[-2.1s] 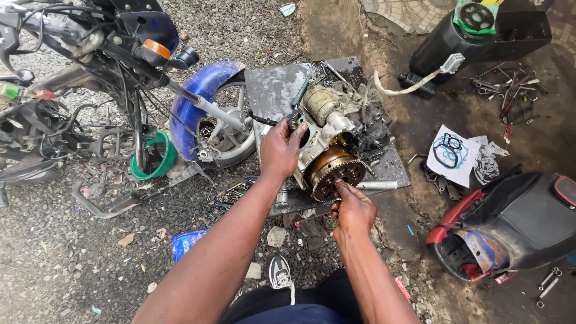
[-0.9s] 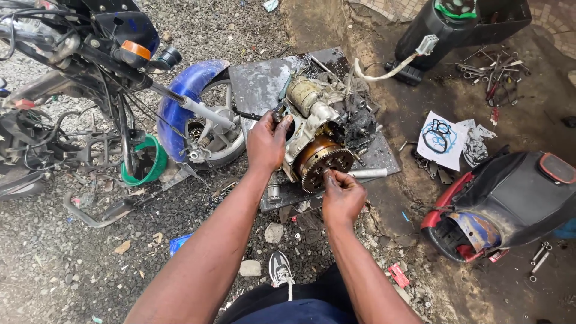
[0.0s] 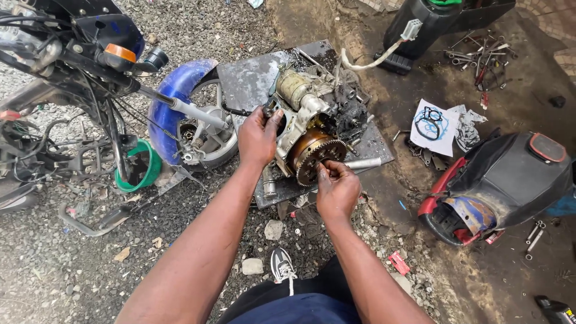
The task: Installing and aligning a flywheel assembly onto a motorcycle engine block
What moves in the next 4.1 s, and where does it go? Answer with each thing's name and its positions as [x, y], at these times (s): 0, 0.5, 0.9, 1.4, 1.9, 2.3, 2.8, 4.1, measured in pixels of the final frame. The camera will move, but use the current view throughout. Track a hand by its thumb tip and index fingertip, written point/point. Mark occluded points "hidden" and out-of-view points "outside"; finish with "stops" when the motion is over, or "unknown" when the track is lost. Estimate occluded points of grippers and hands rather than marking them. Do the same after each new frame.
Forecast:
motorcycle engine block with flywheel: [313, 120] [316, 120] [319, 121] [334, 110] [341, 105] [324, 111] [316, 106] [322, 122]
left hand: [282, 115]/[279, 126] [281, 115]/[278, 123] [281, 114]/[280, 118] [292, 107]/[293, 114] [301, 100]/[304, 100] [290, 98]/[293, 102] [281, 103]/[282, 108] [282, 165]/[280, 151]
right hand: [320, 168]/[324, 166] [330, 169]/[329, 172] [372, 189]/[370, 191] [391, 125]/[386, 133] [397, 122]/[393, 130] [366, 88]/[360, 103] [343, 78]/[348, 96] [362, 87]/[365, 100]

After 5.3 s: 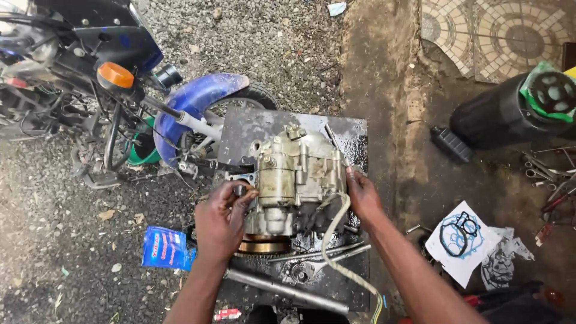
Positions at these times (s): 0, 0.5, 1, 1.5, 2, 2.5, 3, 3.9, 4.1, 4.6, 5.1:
motorcycle engine block with flywheel: [292, 184] [291, 191] [290, 192] [288, 191] [287, 193] [286, 194] [287, 196] stops
ratchet wrench with socket: [311, 267] [311, 267] [311, 267] [308, 280] [327, 283] [326, 294] [352, 284] [348, 265] [363, 257] [371, 242] [369, 252]
left hand: [248, 194]/[250, 192] [244, 193]/[249, 193] [243, 196]/[250, 192] [243, 199]/[246, 185] [247, 202]/[246, 189] [249, 202]/[251, 192] [242, 205]/[247, 201] [239, 215]/[242, 206] [238, 217]/[239, 203] [219, 211]/[221, 198] [222, 199]/[240, 202]
right hand: [349, 177]/[348, 181] [355, 239]/[353, 246] [328, 269]/[319, 260] [328, 273]/[317, 257] [328, 297]/[328, 270] [311, 308]/[321, 284] [334, 288]/[335, 278] [331, 257]/[333, 248] [338, 250]/[338, 240] [352, 230]/[359, 210] [352, 215]/[355, 195]

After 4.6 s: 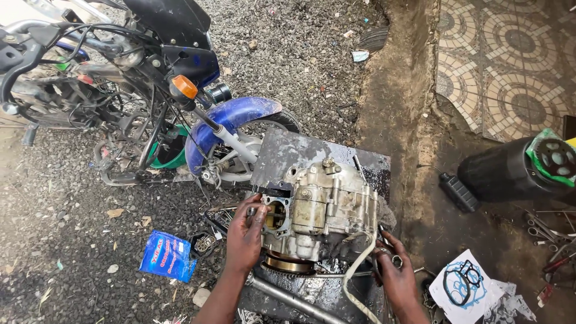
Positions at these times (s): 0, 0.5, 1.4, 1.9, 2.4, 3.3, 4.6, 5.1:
motorcycle engine block with flywheel: [320, 214] [321, 216] [319, 252] [307, 251] [307, 268] [322, 274] [315, 274] [317, 282]
ratchet wrench with socket: [392, 266] [391, 275] hidden hidden hidden outside outside outside
left hand: [264, 216]/[265, 205] [272, 205]/[280, 212] [261, 247]/[269, 269] [255, 250]/[259, 266] [256, 252]/[254, 262] [282, 288]/[281, 262] [282, 287]/[278, 260] [289, 291]/[284, 268]
right hand: [378, 252]/[383, 235] [379, 238]/[380, 221] unknown

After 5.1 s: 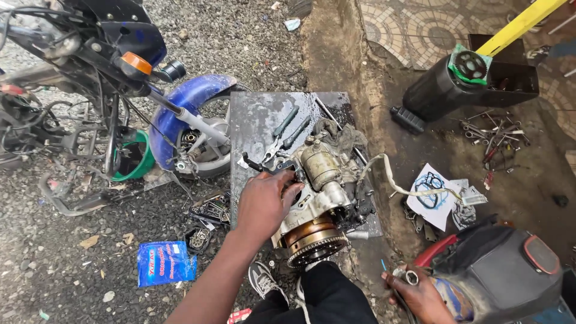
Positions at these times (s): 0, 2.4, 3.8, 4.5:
ratchet wrench with socket: [405, 288] outside [321, 274] [336, 252]
left hand: [305, 187]/[294, 177] outside outside outside
right hand: [385, 270]/[393, 275] [421, 323]/outside [315, 277]/[328, 265] [326, 247]/[341, 243]

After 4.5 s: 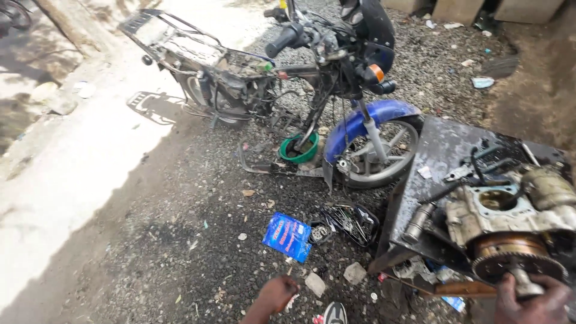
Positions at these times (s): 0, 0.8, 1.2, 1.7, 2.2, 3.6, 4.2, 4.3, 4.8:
motorcycle engine block with flywheel: [513, 216] [513, 216] [513, 216] [513, 216] [513, 216] [527, 213] [530, 212] [532, 211] [541, 212]
ratchet wrench with socket: [522, 285] [463, 294] [464, 287] [482, 263] [491, 246] outside outside outside [570, 293]
left hand: [297, 285]/[296, 289] [442, 322]/[442, 316] [425, 293]/[430, 302] [472, 261]/[457, 267] [477, 223]/[493, 225] [501, 181]/[507, 175] [501, 182]/[507, 175] [504, 183]/[508, 176] [488, 180]/[497, 172]
right hand: [509, 275]/[534, 279] [517, 268]/[523, 273] [521, 273]/[527, 291] [484, 280]/[525, 272] [501, 267]/[520, 274] [543, 272]/[521, 283] [534, 268]/[522, 277] [540, 270]/[522, 278] [526, 272]/[520, 280]

